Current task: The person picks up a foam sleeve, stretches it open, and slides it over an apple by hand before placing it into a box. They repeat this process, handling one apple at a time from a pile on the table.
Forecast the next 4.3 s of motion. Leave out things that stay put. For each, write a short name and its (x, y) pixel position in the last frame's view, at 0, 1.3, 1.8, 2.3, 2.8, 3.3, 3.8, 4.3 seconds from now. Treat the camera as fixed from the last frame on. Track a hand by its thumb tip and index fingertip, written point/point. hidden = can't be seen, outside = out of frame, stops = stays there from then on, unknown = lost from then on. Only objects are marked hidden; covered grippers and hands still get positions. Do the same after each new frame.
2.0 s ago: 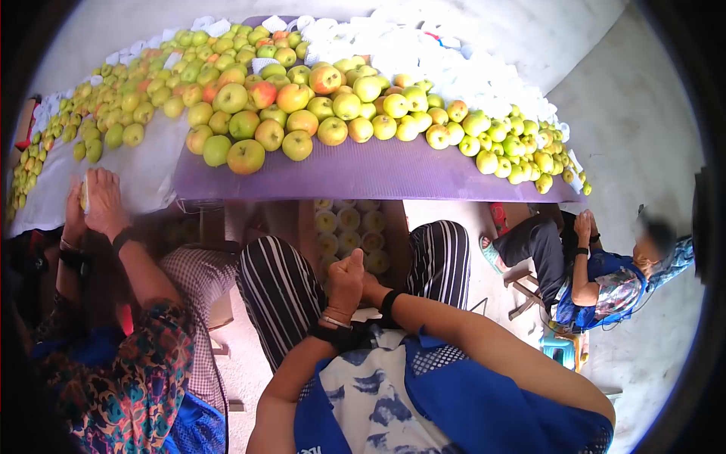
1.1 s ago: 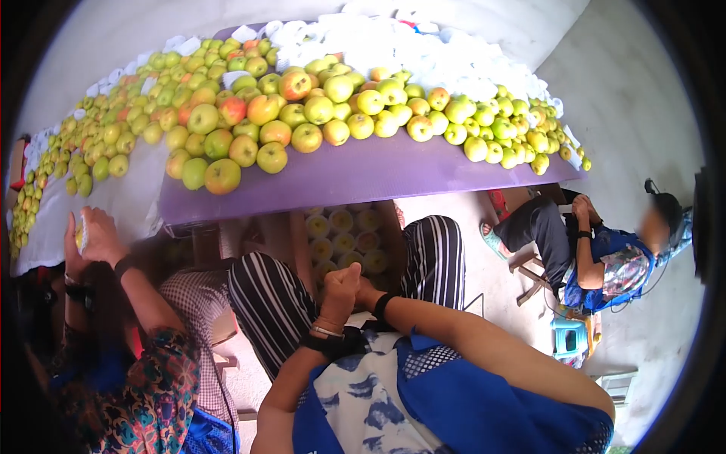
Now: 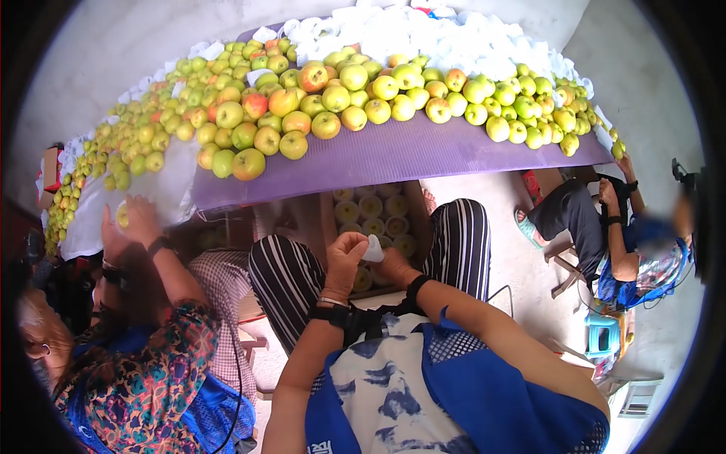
white foam net sleeve: (372, 249) (363, 246) (357, 243) (359, 242) (357, 240) (360, 241) (368, 246) (374, 243)
yellow-green apple with red blush: (438, 110) (438, 110) (437, 110) (434, 128) (419, 194) (382, 243) (383, 233) (382, 240)
left hand: (363, 242)/(366, 239) (344, 239)/(345, 240) (340, 239)/(341, 239) (341, 236)/(343, 238) (345, 237)/(343, 239) (357, 241)/(352, 244) (368, 243)/(366, 243) (363, 240)/(362, 241)
right hand: (362, 262)/(371, 260) (420, 177)/(424, 171) (441, 110)/(445, 95) (429, 130)/(438, 115) (427, 200)/(413, 182) (396, 244)/(374, 237) (390, 232)/(376, 229) (380, 256)/(383, 226)

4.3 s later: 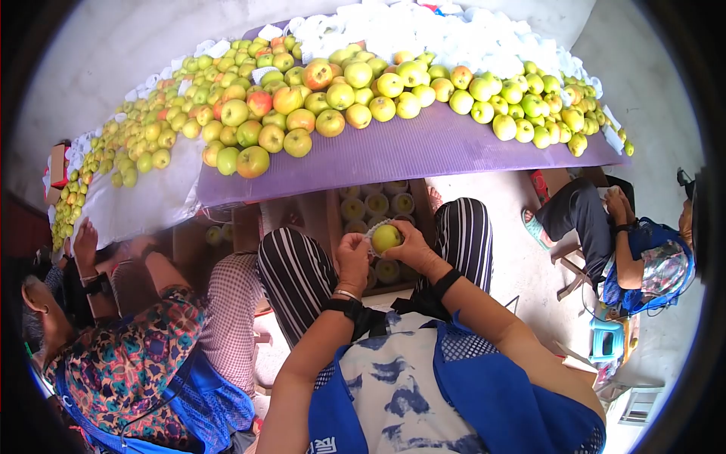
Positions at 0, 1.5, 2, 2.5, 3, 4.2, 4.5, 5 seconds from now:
yellow-green apple with red blush: (386, 238) (382, 239) (374, 238) (369, 239) (372, 240) (386, 242) (388, 244) (377, 231)
left hand: (367, 238)/(366, 238) (379, 245)/(370, 232) (373, 241)/(363, 228) (367, 236)/(361, 227) (371, 237)/(366, 228) (383, 245)/(378, 228) (387, 244)/(381, 232) (366, 238)/(363, 221)
right hand: (384, 254)/(387, 224) (398, 231)/(396, 228) (392, 237)/(389, 229) (411, 222)/(408, 213) (399, 225)/(402, 229) (395, 225)/(392, 220) (395, 227)/(394, 219) (379, 245)/(375, 236)

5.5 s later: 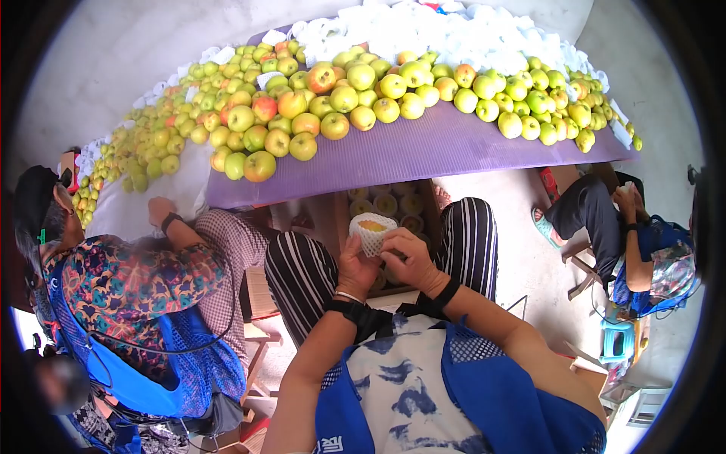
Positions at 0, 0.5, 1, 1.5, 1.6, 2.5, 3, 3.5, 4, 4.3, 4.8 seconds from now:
white foam net sleeve: (371, 237) (386, 244) (390, 250) (384, 250) (383, 250) (376, 243) (382, 243) (383, 243) (374, 247) (374, 249) (373, 254)
yellow-green apple with red blush: (371, 233) (386, 244) (394, 249) (384, 247) (383, 246) (375, 239) (380, 239) (380, 241) (374, 243) (374, 246) (377, 250)
left hand: (355, 233)/(365, 221) (380, 246)/(376, 227) (376, 240)/(385, 227) (360, 232)/(380, 228) (356, 232)/(376, 227) (351, 234)/(370, 225) (353, 234)/(372, 225) (357, 231)/(375, 223) (348, 236)/(373, 225) (348, 234)/(373, 225) (354, 236)/(375, 232)
right hand: (383, 259)/(385, 252) (399, 235)/(398, 219) (407, 224)/(402, 226) (402, 227)/(398, 230) (400, 229)/(396, 231) (397, 243)/(392, 234) (406, 226)/(393, 228) (408, 223)/(394, 224) (396, 231)/(398, 228) (393, 235)/(391, 224) (380, 267)/(373, 224)

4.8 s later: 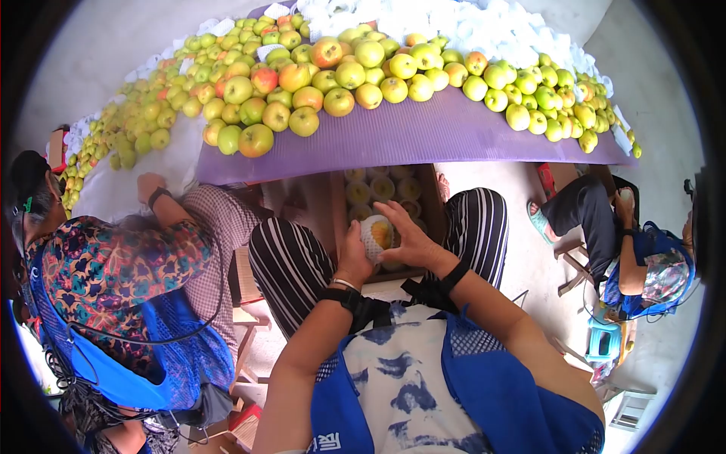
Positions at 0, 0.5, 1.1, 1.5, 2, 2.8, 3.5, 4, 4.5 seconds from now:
white foam net sleeve: (375, 238) (412, 231) (412, 257) (410, 256) (408, 254) (411, 248) hidden hidden hidden
yellow-green apple with red blush: (380, 235) (413, 231) (413, 257) (411, 256) (409, 254) (412, 248) hidden hidden hidden
left hand: (355, 219)/(378, 216) (349, 216)/(363, 223) (344, 214)/(355, 216) (350, 209)/(361, 212) (356, 208)/(367, 211) (342, 211)/(352, 212) (345, 229)/(354, 235) (363, 206)/(376, 211) (362, 73)/(381, 91)
right hand: (382, 253)/(378, 207) (410, 231)/(407, 211) (415, 263)/(416, 263) (410, 254)/(412, 253) (406, 256)/(412, 249) (408, 238)/(410, 235) (389, 238)/(390, 236) (395, 229)/(396, 227) (492, 75)/(490, 75)

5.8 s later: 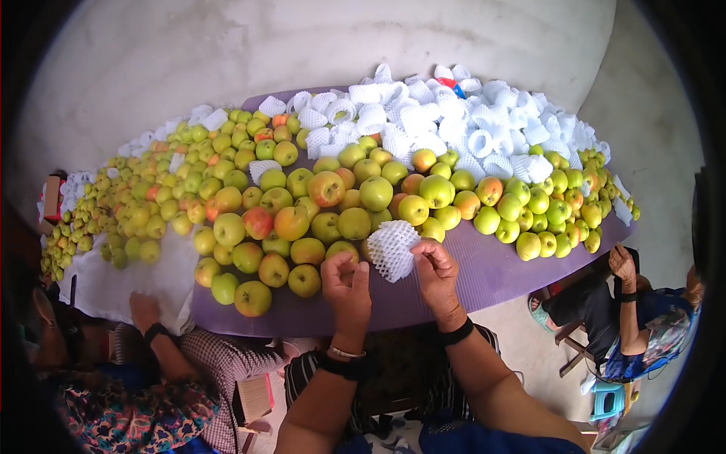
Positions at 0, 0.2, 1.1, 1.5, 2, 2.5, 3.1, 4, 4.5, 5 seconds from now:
white foam net sleeve: (392, 250) (389, 252) (388, 257) (393, 260) (401, 263) (392, 277) (385, 261) (364, 293) (371, 304) hidden
left hand: (366, 263)/(357, 254) (384, 270)/(378, 264) (385, 272)/(385, 268) (368, 266)/(369, 261) (382, 275)/(373, 258) (376, 275)/(370, 267) (384, 291)/(369, 246) (355, 267)/(361, 264) (335, 269)/(357, 294) (396, 311)/(396, 333)
right hand: (416, 255)/(412, 251) (415, 260)/(410, 254) (411, 265)/(413, 251) (424, 254)/(416, 245) (419, 257)/(414, 241) (393, 300)/(418, 243) (388, 289)/(380, 283) (368, 319)/(360, 314) (358, 310)/(364, 308) (357, 306)/(375, 305)

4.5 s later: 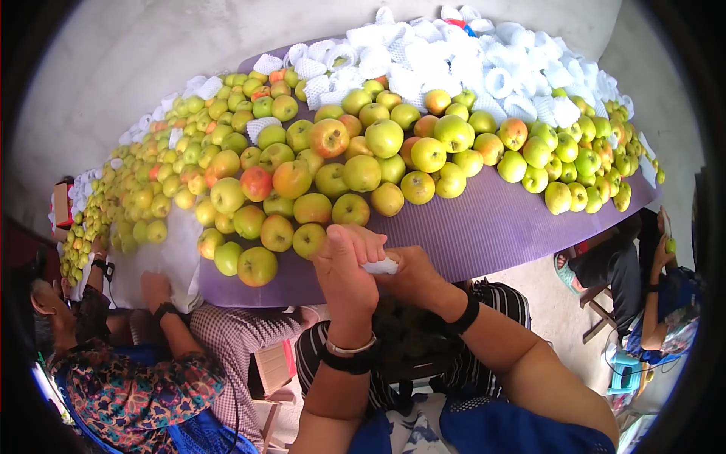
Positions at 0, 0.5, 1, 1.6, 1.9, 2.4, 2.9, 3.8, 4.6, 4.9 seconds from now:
white foam net sleeve: (381, 266) hidden hidden (397, 277) (397, 257) (400, 254) (367, 234) (379, 234) (333, 213) (350, 212)
yellow-green apple: (449, 180) (449, 180) (449, 180) (449, 180) (449, 180) (449, 180) (449, 180) (450, 190) (452, 201) (432, 213)
left hand: (330, 226)/(361, 255) (403, 278)/(407, 303) (381, 268)/(394, 300) (327, 263)/(363, 303) (291, 239)/(341, 231) (386, 254)/(390, 232) (334, 227)/(336, 222) (349, 225)/(349, 221) (312, 226)/(306, 224) (342, 224)/(332, 222)
right hand: (368, 272)/(376, 269) (367, 268)/(387, 266) (368, 280)/(379, 272) (378, 279)/(384, 272) (392, 266)/(392, 260) (399, 257)/(403, 252) (454, 195)/(464, 174) (443, 197)/(460, 180) (459, 210)/(444, 189) (461, 224)/(422, 188)

